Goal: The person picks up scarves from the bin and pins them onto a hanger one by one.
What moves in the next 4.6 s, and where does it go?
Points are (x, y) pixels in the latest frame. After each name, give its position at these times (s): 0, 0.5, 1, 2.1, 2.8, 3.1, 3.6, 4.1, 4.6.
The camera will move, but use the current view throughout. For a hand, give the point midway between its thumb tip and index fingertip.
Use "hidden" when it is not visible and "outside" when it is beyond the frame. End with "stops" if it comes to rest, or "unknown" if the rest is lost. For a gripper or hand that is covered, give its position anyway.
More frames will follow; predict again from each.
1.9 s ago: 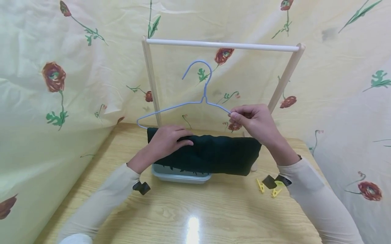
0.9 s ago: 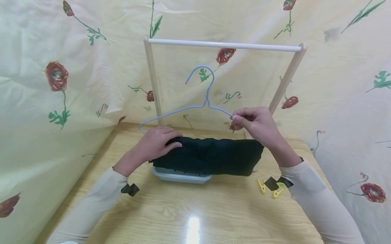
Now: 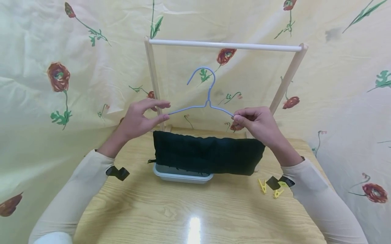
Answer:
blue wire hanger: (208, 103) (208, 104) (209, 103) (207, 101) (209, 101) (207, 98) (203, 97) stops
dark green scarf: (208, 155) (208, 156) (208, 155) (207, 152) (207, 151) (205, 150) (201, 149) stops
left hand: (174, 112) (183, 111) (184, 114) (182, 114) (182, 112) (180, 111) (176, 109) stops
right hand: (239, 118) (239, 118) (240, 117) (239, 116) (240, 117) (247, 114) (277, 124) (294, 145) (290, 171)

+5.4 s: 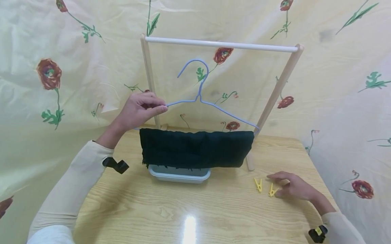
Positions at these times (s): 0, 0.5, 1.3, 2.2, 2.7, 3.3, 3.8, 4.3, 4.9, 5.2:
blue wire hanger: (199, 97) (200, 96) (201, 96) (202, 93) (203, 93) (207, 92) stops
dark green scarf: (196, 149) (196, 148) (198, 148) (199, 145) (200, 146) (202, 145) (205, 145) (204, 144) stops
yellow clothespin: (272, 190) (272, 190) (272, 185) (270, 159) (259, 143) (237, 129) (205, 121) (184, 118) (166, 123) (161, 125)
left hand: (171, 109) (172, 108) (172, 108) (174, 106) (176, 106) (179, 104) (180, 103) stops
right hand: (278, 185) (277, 190) (279, 185) (280, 158) (270, 144) (245, 125) (214, 117) (193, 116) (176, 120) (170, 120)

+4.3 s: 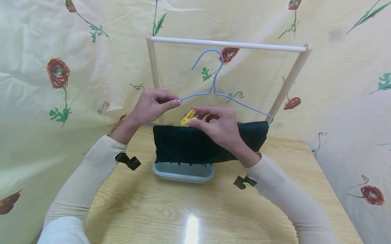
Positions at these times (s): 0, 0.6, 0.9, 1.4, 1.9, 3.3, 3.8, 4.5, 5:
blue wire hanger: (213, 89) (213, 89) (214, 90) (213, 89) (213, 90) (210, 89) (208, 89) (202, 87) (201, 87)
dark green scarf: (209, 144) (211, 143) (211, 142) (211, 142) (210, 143) (206, 143) (205, 144) (199, 142) (198, 141)
yellow clothespin: (189, 118) (172, 123) (167, 124) (162, 126) (159, 128) (157, 123) (155, 122) (149, 120) (148, 120)
left hand: (185, 103) (186, 102) (187, 103) (187, 103) (186, 103) (183, 102) (181, 101) (175, 98) (173, 99)
right hand: (197, 116) (180, 120) (175, 120) (169, 121) (165, 123) (181, 128) (212, 130) (259, 150) (271, 164)

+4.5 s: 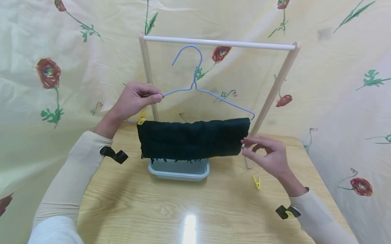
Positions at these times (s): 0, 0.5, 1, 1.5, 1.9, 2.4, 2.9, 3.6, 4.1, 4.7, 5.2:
yellow clothespin: (257, 182) (257, 182) (257, 182) (257, 182) (257, 182) (258, 179) (261, 165) (267, 150) (271, 137) (267, 125) (258, 125)
right hand: (251, 147) (263, 160) (264, 174) (262, 179) (263, 179) (263, 180) (268, 167) (276, 149) (283, 137) (279, 126) (272, 125)

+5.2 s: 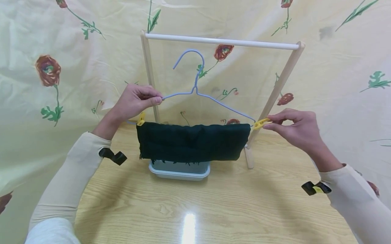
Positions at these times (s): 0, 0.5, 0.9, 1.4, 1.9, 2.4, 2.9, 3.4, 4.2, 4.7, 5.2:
blue wire hanger: (195, 90) (195, 90) (195, 92) (197, 95) (198, 95) (199, 93) (197, 95) (197, 94) (197, 95) (198, 97) (201, 96)
yellow clothespin: (142, 120) (140, 120) (140, 120) (142, 121) (143, 121) (144, 122) (144, 123) (143, 123) (144, 124) (144, 125) (148, 126)
yellow clothespin: (261, 124) (255, 124) (251, 127) (249, 127) (251, 125) (254, 124) (251, 125) (252, 126) (250, 130) (248, 132) hidden
left hand: (167, 100) (167, 99) (166, 101) (168, 104) (169, 104) (170, 103) (169, 104) (169, 103) (170, 105) (170, 106) (175, 107)
right hand: (275, 124) (266, 124) (261, 127) (258, 128) (260, 126) (261, 124) (264, 120) (254, 103) (229, 110) (228, 114) (232, 110)

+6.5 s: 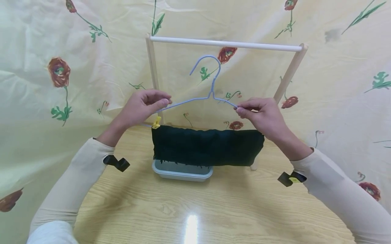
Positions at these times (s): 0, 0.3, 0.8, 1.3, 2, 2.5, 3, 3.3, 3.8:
blue wire hanger: (212, 94) (220, 92) (236, 87) (251, 78) (262, 65) (262, 58) (255, 50) (251, 52) (240, 60)
dark green scarf: (207, 147) (213, 147) (225, 145) (235, 140) (244, 130) (248, 126) (244, 116) (242, 115) (232, 119)
yellow clothespin: (157, 123) (163, 121) (174, 116) (185, 106) (197, 89) (199, 84) (199, 74) (200, 75) (194, 80)
yellow clothespin: hidden hidden hidden (300, 131) (310, 124) (313, 117) (304, 109) (298, 110) (284, 114)
left hand: (174, 101) (166, 94) (160, 96) (163, 101) (166, 102) stops
right hand: (242, 109) (251, 107) (268, 104) (281, 99) (291, 88) (291, 80) (283, 70) (278, 72) (266, 78)

